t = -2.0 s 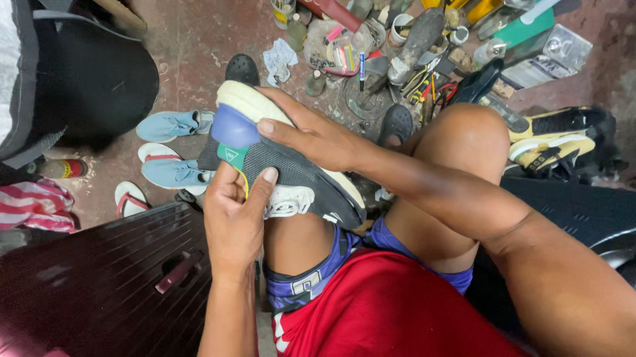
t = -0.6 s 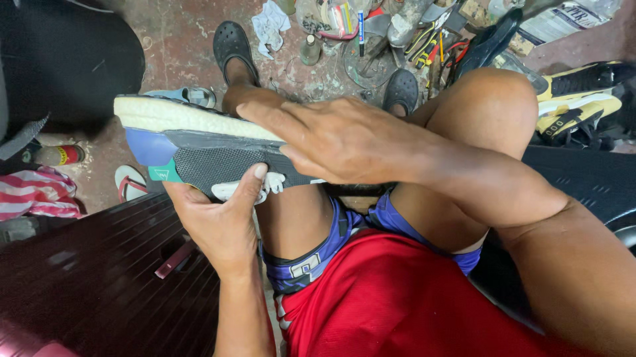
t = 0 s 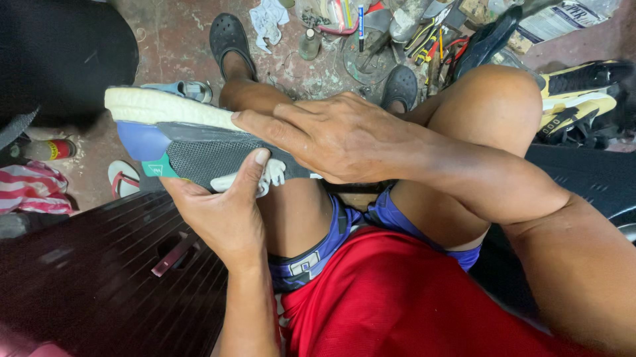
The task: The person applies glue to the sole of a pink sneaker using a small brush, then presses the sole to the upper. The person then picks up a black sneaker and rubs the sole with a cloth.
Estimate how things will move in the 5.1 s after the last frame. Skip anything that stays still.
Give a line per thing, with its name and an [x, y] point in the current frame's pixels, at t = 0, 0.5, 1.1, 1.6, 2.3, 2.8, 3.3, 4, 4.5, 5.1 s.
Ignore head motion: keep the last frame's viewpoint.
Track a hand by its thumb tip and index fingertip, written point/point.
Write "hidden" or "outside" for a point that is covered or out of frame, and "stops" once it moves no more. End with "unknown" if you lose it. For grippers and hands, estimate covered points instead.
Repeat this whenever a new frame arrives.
black sneaker with white sole and laces: [217, 147] [233, 151] [241, 160] [240, 149] [252, 158] [256, 161] [262, 160] [263, 164] [229, 183] [234, 186]
left hand: [266, 151]/[185, 130] [241, 158]/[214, 131] [234, 158]/[225, 139] [229, 154]/[226, 142] [240, 168]/[239, 155] [261, 184]/[252, 169] [271, 181]/[260, 165] [237, 170]/[235, 155] [173, 200]/[169, 165] [206, 302]/[208, 250]
right hand: [288, 148]/[240, 113] [283, 152]/[254, 111] [250, 152]/[241, 114] [247, 152]/[250, 112] [231, 136]/[258, 118] [266, 156]/[251, 103] [274, 152]/[249, 95] [239, 150]/[237, 101] [302, 164]/[274, 117] [313, 163]/[292, 129]

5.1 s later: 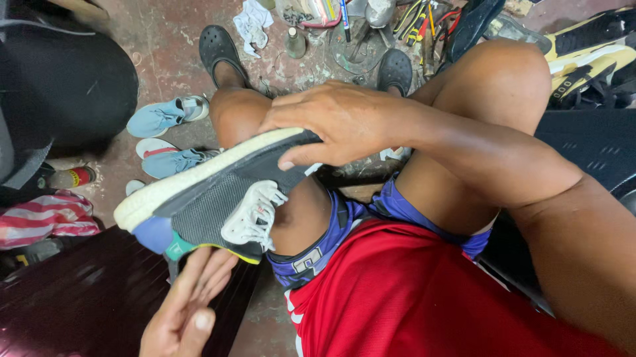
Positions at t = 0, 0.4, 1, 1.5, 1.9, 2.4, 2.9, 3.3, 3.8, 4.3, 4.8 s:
black sneaker with white sole and laces: [219, 198] [250, 210] [295, 202] [287, 200] [287, 203] [283, 199] [277, 199] [271, 190] [275, 188] [268, 197] [271, 200]
left hand: [207, 310]/[208, 260] [194, 229]/[181, 199] [266, 169]/[261, 151] [252, 166]/[256, 160] [245, 167]/[252, 161] [271, 179]/[244, 160] [259, 177]/[240, 162] [264, 177]/[229, 158] [277, 172]/[240, 146] [271, 162]/[235, 145] [274, 170]/[243, 154]
right hand: [288, 169]/[264, 138] [301, 186]/[272, 154] [304, 181]/[276, 145] [286, 172]/[259, 148] [281, 170]/[248, 141] [282, 169]/[249, 140] [276, 167]/[250, 137] [287, 161]/[259, 126] [292, 154]/[271, 126] [280, 157]/[264, 138] [275, 143]/[278, 140]

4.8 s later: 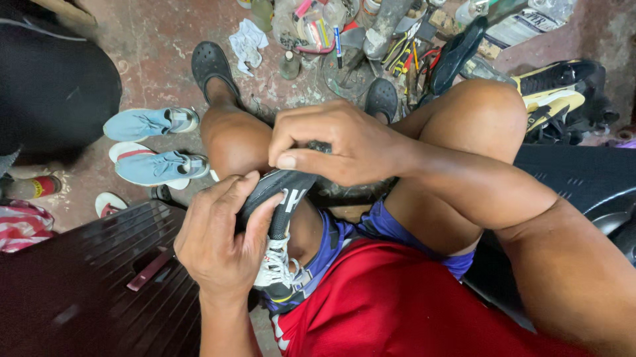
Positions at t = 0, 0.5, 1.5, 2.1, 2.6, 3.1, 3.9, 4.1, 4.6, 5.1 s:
black sneaker with white sole and laces: [275, 223] [272, 234] [264, 238] [248, 242] [278, 235] [172, 248] [231, 184] [250, 163] [301, 137] [296, 152]
crusty glass glue jar: hidden hidden hidden [332, 161] [332, 161] [322, 154] [316, 150] [317, 147] [356, 72] [346, 96]
left hand: [278, 192]/[249, 176] [290, 209]/[268, 191] [281, 219]/[259, 198] [250, 235]/[216, 222] [290, 229]/[263, 205] [240, 171]/[229, 153] [211, 117]/[210, 107] [210, 106]/[219, 97] [298, 103]/[295, 93] [318, 98]/[299, 83]
right hand: [282, 165]/[285, 162] [288, 197]/[290, 187] [290, 208]/[286, 199] [320, 112]/[292, 107] [322, 235]/[278, 195] [321, 164]/[311, 139] [311, 161]/[297, 144] [318, 166]/[302, 140] [373, 93]/[346, 51] [334, 120]/[321, 58]

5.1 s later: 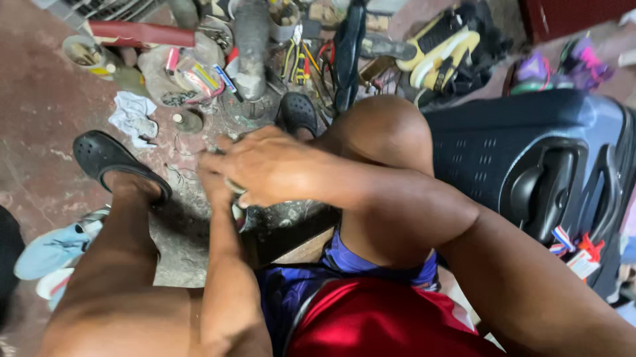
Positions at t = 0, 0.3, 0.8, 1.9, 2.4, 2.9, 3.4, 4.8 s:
crusty glass glue jar: [237, 183] [205, 116] [116, 140] [204, 104] [226, 149] [229, 193] [233, 221] hidden
jar lid with red inside: hidden hidden hidden hidden [324, 106] [248, 186] [252, 196] hidden
left hand: [231, 157]/[207, 150] [196, 173]/[174, 108] [138, 177]/[99, 126] [220, 145]/[178, 76] [259, 162]/[207, 111] [264, 221]/[231, 179] [261, 231]/[265, 217] [155, 149]/[133, 121]
right hand: [242, 203]/[194, 155] [194, 145]/[181, 58] [306, 19]/[296, 10] [335, 141]/[339, 148] [341, 91]/[318, 91] [257, 214]/[216, 162] [251, 223]/[232, 168] [295, 103]/[312, 85]

